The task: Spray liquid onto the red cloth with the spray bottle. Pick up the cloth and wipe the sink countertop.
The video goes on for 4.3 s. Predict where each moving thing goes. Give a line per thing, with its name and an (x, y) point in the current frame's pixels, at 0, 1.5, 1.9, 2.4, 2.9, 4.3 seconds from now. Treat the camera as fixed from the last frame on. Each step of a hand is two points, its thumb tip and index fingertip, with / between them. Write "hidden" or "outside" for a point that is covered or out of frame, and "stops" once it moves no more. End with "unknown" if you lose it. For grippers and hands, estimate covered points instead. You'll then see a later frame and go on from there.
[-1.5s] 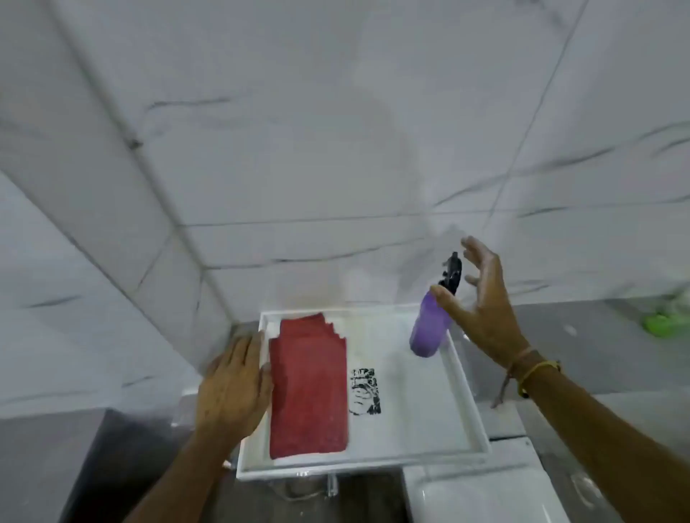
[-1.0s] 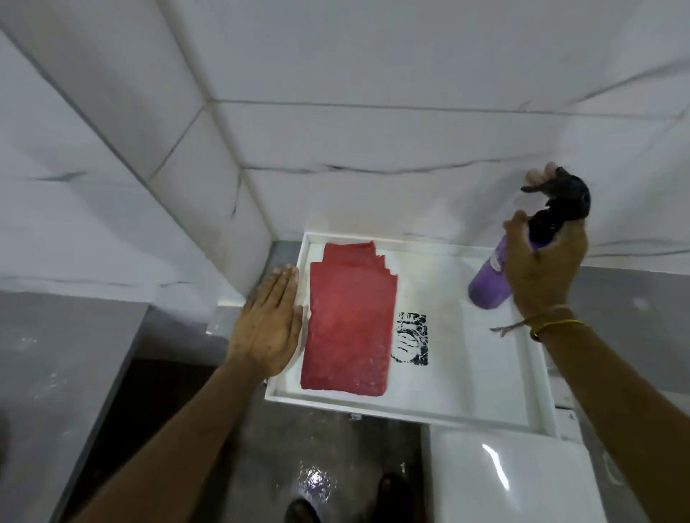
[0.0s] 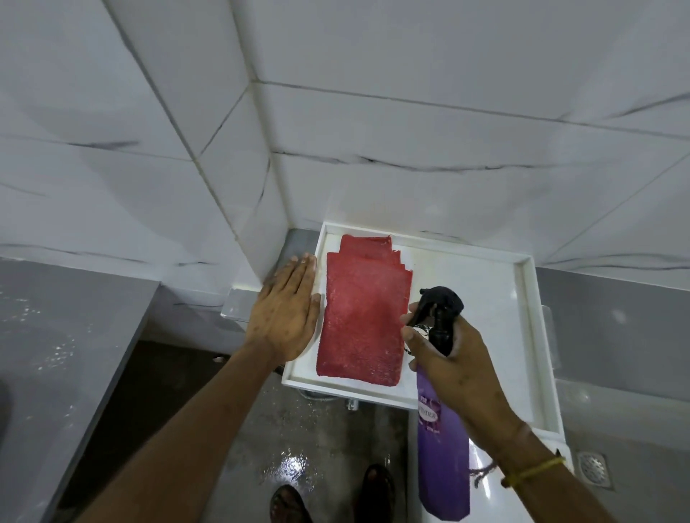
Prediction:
purple spray bottle with black trigger: (441, 404) (451, 429) (445, 457) (468, 443) (558, 259) (591, 268)
red cloth: (364, 312) (364, 312) (364, 312) (364, 312) (364, 312) (342, 375)
left hand: (319, 293)/(309, 256) (320, 294)/(309, 258) (319, 295)/(310, 258) (320, 295)/(309, 259) (324, 320)/(328, 296) (339, 346)/(345, 311)
right hand: (401, 325)/(405, 314) (395, 343)/(412, 349) (370, 372)/(404, 387) (403, 351)/(421, 354) (558, 188)/(569, 183) (365, 350)/(316, 341)

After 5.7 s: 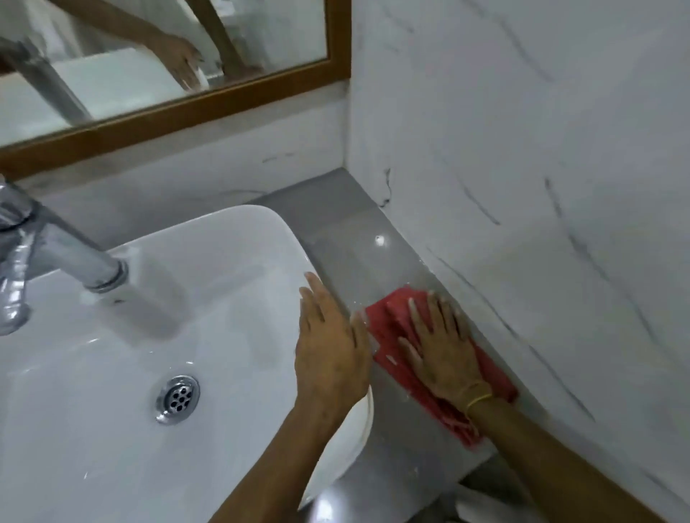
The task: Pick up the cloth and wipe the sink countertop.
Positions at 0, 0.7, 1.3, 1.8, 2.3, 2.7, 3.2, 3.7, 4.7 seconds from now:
red cloth: (433, 361) (430, 357) (441, 374) (440, 345) (428, 378) (454, 415) (344, 511) (327, 521) outside
left hand: (356, 308)/(310, 273) (351, 310)/(312, 268) (348, 312)/(311, 268) (350, 314)/(311, 270) (351, 314)/(313, 270) (352, 314)/(314, 270) outside outside/(330, 486) outside
right hand: (403, 340)/(414, 303) (395, 350)/(387, 309) (407, 366)/(392, 323) (406, 327)/(408, 289) (381, 369)/(376, 324) (426, 432)/(428, 377) (368, 512)/(376, 455) (253, 500)/(252, 427) outside

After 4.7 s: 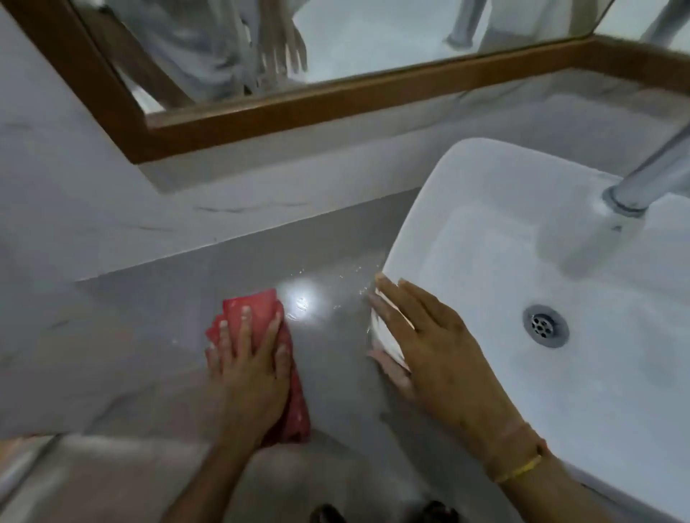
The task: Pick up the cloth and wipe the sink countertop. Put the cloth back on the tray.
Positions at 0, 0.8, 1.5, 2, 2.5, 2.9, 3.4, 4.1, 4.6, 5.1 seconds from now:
red cloth: (259, 364) (276, 286) (348, 265) (266, 279) (289, 306) (303, 308) (305, 339) outside hidden hidden
left hand: (280, 348)/(273, 314) (297, 263)/(292, 242) (374, 252)/(381, 227) (292, 258)/(294, 239) (319, 288)/(319, 266) (284, 292)/(258, 292) (307, 318)/(302, 325) outside unknown
right hand: (371, 352)/(375, 298) (370, 321)/(401, 282) (365, 338)/(395, 284) (367, 329)/(393, 280) (370, 336)/(393, 284) (314, 400)/(335, 371) (309, 366)/(317, 364) outside unknown

